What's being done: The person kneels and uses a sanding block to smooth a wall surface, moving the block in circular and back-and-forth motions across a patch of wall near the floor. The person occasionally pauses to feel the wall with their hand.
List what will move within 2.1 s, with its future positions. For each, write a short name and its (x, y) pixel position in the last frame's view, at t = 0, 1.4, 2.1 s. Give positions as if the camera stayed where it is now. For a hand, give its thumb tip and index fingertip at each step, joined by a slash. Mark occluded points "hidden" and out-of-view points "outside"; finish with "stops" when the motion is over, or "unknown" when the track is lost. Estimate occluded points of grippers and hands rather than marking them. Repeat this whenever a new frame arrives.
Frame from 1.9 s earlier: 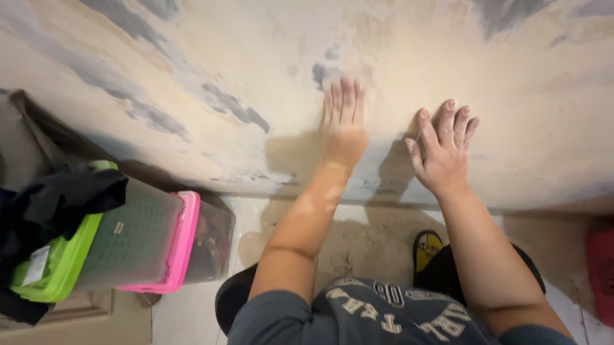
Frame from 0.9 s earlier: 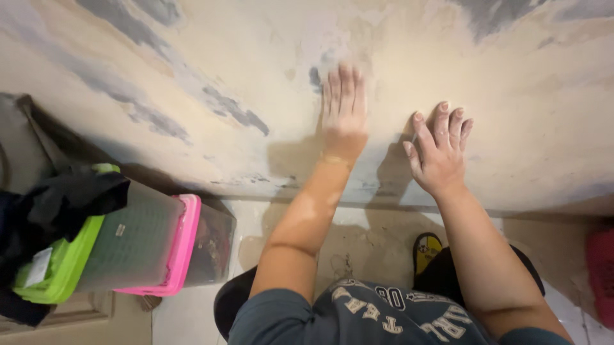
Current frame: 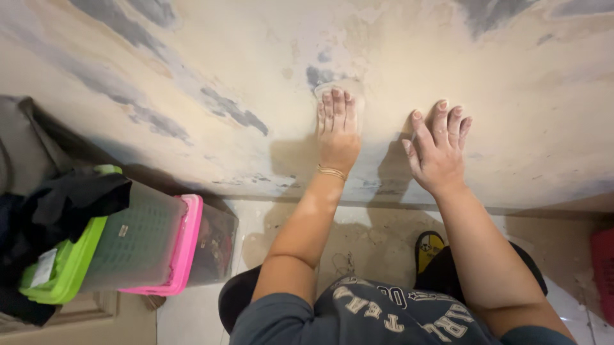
maroon sandpaper piece: (340, 100) (317, 154) (343, 178)
left hand: (354, 110)/(348, 86) (310, 161)/(314, 149) (322, 184)/(330, 176)
right hand: (407, 142)/(417, 114) (373, 179)/(371, 165) (352, 183)/(346, 177)

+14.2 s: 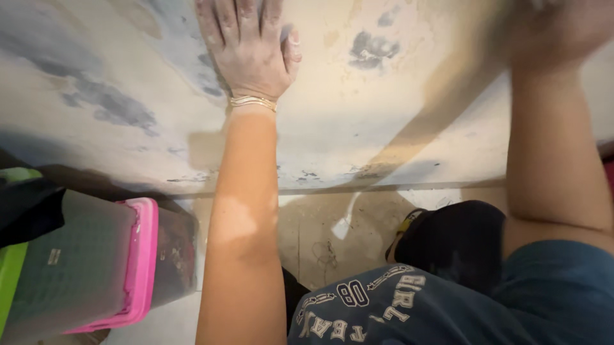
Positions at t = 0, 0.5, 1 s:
left hand: (290, 35)/outside (288, 25)/outside (283, 22)/outside

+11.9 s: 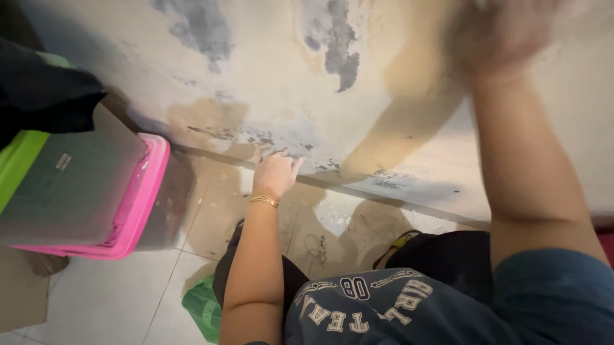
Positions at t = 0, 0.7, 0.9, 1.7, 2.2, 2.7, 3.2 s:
maroon sandpaper piece: hidden (375, 80) hidden hidden hidden (378, 38) hidden
left hand: (299, 162)/(292, 165) (295, 165)/(291, 152) (291, 166)/(288, 153) (291, 166)/(287, 155) (289, 165)/(286, 153) stops
right hand: (487, 9)/outside (386, 62)/(379, 43) (409, 21)/outside (380, 36)/(385, 7) (405, 35)/(405, 8) (382, 55)/(367, 48) (376, 54)/(368, 36)

